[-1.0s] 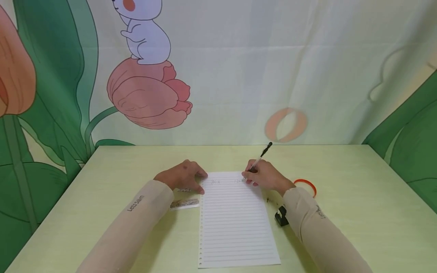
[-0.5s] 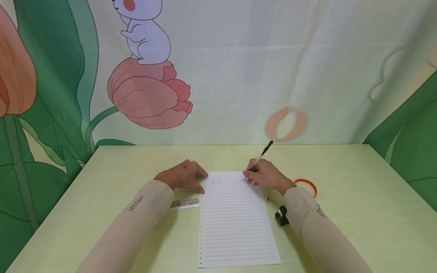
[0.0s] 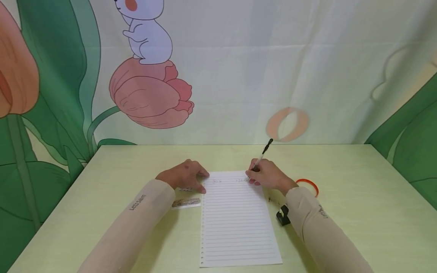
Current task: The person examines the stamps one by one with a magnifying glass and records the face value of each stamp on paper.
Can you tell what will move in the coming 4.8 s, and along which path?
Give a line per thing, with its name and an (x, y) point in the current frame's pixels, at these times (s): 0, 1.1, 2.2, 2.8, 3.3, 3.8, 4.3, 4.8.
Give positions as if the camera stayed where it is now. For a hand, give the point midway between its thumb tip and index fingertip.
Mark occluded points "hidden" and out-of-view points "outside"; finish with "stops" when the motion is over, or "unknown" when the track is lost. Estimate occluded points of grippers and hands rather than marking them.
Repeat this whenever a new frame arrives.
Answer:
black and clear pen: (260, 159) (266, 162) (284, 186) (287, 201) (286, 204) stops
red magnifying glass: (308, 188) (308, 188) (308, 188) (308, 188) (308, 188) (308, 188) (314, 199) (313, 198)
left hand: (208, 180) (206, 174) (187, 171) (182, 177) (174, 185) (165, 194) (158, 197) (160, 195)
right hand: (245, 171) (259, 178) (282, 200) (285, 211) (285, 213) (303, 200) (310, 207) (307, 207)

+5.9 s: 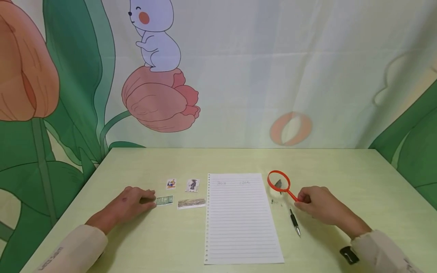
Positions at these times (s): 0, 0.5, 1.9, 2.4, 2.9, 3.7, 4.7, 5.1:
red magnifying glass: (286, 190) (265, 191) (231, 195) (220, 196) (207, 199) (190, 205) (176, 203) (176, 203)
right hand: (290, 200) (274, 199) (245, 199) (236, 199) (225, 200) (208, 203) (197, 200) (196, 200)

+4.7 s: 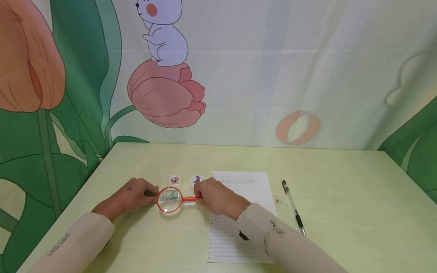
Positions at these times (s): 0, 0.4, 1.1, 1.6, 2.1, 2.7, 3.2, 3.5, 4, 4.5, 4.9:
red magnifying glass: (181, 199) (181, 200) (180, 200) (183, 200) (197, 196) (212, 194) (230, 192) (239, 192) (252, 192) (265, 192) (275, 193)
right hand: (200, 197) (200, 197) (200, 197) (202, 198) (214, 194) (229, 194) (245, 194) (253, 195) (265, 195) (275, 196) (284, 198)

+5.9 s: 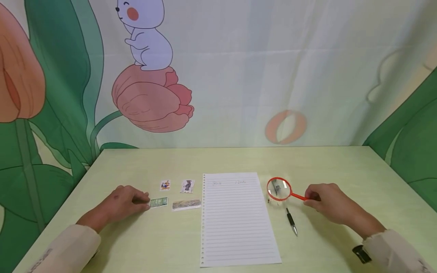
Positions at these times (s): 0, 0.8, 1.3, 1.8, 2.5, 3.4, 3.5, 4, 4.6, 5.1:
black and clear pen: (286, 207) (286, 207) (286, 207) (286, 207) (286, 207) (280, 212) (278, 205) (256, 181) (233, 168) (224, 165)
red magnifying glass: (290, 193) (306, 196) (312, 200) (311, 202) stops
left hand: (156, 199) (156, 199) (155, 196) (167, 185) (182, 180) (203, 176) (204, 176) (208, 179) (210, 181) (210, 182)
right hand: (297, 198) (313, 202) (318, 206) (316, 209) (304, 208) (282, 214) (280, 210) (258, 189) (225, 177) (215, 176)

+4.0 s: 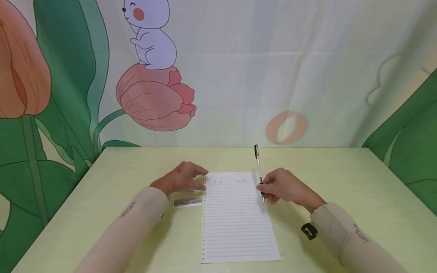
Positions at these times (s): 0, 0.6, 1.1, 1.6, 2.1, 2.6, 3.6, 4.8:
black and clear pen: (260, 174) (237, 163) (229, 163) (230, 167) (229, 170) (227, 170) (227, 171) (233, 169)
right hand: (258, 187) (226, 176) (216, 175) (217, 178) (216, 180) (216, 181) (217, 181) (221, 180)

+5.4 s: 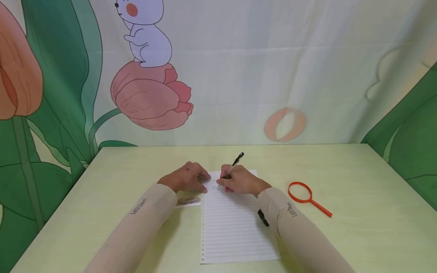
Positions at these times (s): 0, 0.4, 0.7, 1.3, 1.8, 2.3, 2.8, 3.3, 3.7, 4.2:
black and clear pen: (231, 169) (232, 169) (231, 169) (237, 161) (245, 162) (254, 166) (267, 171) (276, 179) (282, 189) (286, 200)
left hand: (210, 181) (209, 181) (210, 181) (209, 181) (208, 178) (205, 178) (198, 180) (192, 183) (186, 187) (185, 191)
right hand: (220, 179) (220, 180) (221, 180) (224, 175) (240, 179) (252, 182) (265, 186) (274, 194) (280, 202) (283, 211)

